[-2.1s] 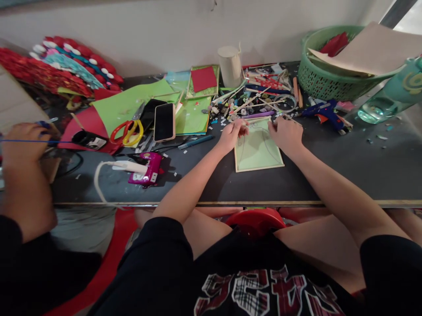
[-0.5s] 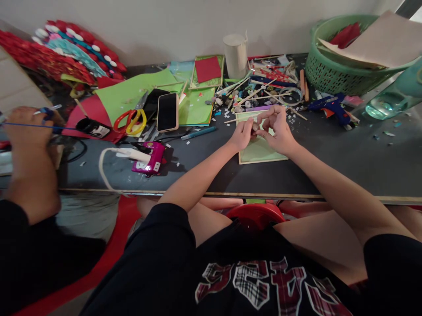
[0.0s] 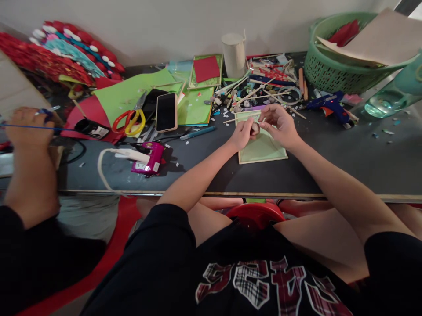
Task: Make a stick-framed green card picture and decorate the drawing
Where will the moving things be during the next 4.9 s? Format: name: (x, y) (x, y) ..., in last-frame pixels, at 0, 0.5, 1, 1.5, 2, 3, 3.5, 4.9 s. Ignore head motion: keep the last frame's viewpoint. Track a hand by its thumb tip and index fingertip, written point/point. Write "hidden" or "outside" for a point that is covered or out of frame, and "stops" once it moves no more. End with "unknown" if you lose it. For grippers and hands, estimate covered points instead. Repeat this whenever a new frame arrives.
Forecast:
small round gray piece: (255, 128) (255, 130) (258, 131) (256, 130) (255, 130) (243, 116) (247, 121) (255, 122)
left hand: (258, 106)/(250, 133) (259, 110)/(248, 135) (266, 116)/(253, 137) (263, 107)/(249, 133) (258, 109)/(248, 133) (237, 96)/(243, 121) (245, 98)/(245, 123) (260, 117)/(262, 124)
right hand: (258, 126)/(259, 115) (260, 126)/(258, 129) (261, 131)/(259, 131) (261, 125)/(257, 118) (259, 126)/(257, 129) (289, 101)/(277, 104) (288, 106)/(282, 104) (289, 92)/(294, 92)

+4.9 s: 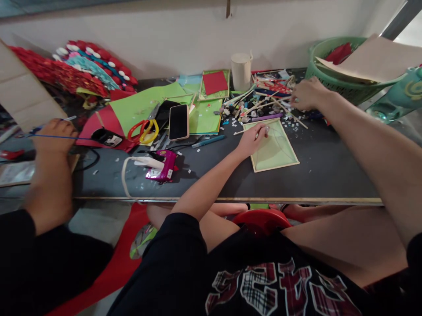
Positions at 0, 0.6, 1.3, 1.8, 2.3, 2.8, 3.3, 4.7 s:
white tape roll: hidden (282, 96) (272, 124) (307, 100) (286, 110) (281, 113) stops
phone in pale pink case: (179, 122) (179, 122) (179, 122) (179, 122) (179, 122) (178, 128) hidden (192, 107)
left hand: (267, 127)/(268, 133) (267, 136)/(270, 137) (265, 129)/(264, 128) (224, 105)/(216, 96) (266, 144)/(266, 130) (207, 104)/(185, 101) unknown
right hand: (291, 104)/(296, 103) (276, 109)/(275, 104) (267, 128)/(268, 126) (300, 112)/(294, 104) (277, 123)/(273, 117) (273, 125)/(269, 120) stops

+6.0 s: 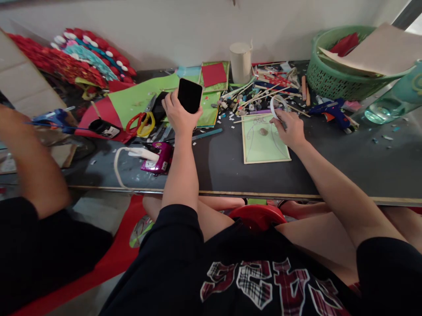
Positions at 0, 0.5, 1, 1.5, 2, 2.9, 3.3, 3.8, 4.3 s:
white tape roll: (280, 108) (276, 110) (273, 111) (280, 116) (291, 123) (310, 136) stops
phone in pale pink case: (189, 98) (189, 108) stops
left hand: (202, 110)/(182, 91) (199, 103)/(194, 94) (269, 124)/(269, 107) (269, 124)/(268, 121) (267, 129)/(268, 133) (260, 121)/(263, 127) (262, 119)/(259, 102) (264, 138)/(263, 133) (263, 137)/(262, 134)
right hand: (272, 120)/(269, 114) (269, 121)/(267, 118) (268, 127)/(263, 125) (270, 123)/(268, 127) (271, 132)/(278, 138) (267, 122)/(266, 123) (273, 116)/(272, 119) (263, 129)/(265, 132) (263, 131)/(266, 131)

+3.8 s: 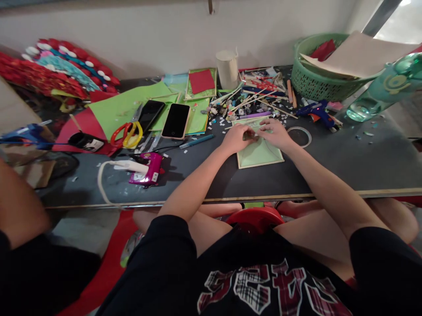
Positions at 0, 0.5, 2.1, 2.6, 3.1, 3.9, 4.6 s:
black smartphone: (150, 115) (150, 115) (138, 70) (183, 95) (216, 114) stops
left hand: (256, 140)/(255, 135) (255, 140)/(254, 137) (158, 71)/(126, 54) unknown
right hand: (255, 132)/(257, 135) (255, 133)/(258, 134) (254, 135)/(252, 134) (251, 136)/(251, 135) (254, 134)/(252, 136) (254, 135)/(252, 135) (254, 143)/(251, 136)

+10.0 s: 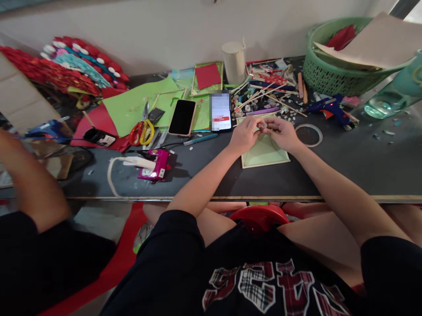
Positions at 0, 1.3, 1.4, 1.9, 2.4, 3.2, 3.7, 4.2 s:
left hand: (259, 129)/(262, 125) (260, 125)/(259, 125) (260, 125)/(260, 126) (260, 126)/(260, 127) (257, 124)/(258, 129) (215, 102)/(216, 98) (265, 129)/(262, 117) (263, 131)/(259, 126)
right hand: (259, 132)/(258, 124) (263, 129)/(259, 122) (263, 130)/(259, 122) (263, 130)/(259, 122) (262, 128)/(259, 121) (264, 125)/(261, 119) (262, 129)/(258, 120) (263, 135)/(255, 131)

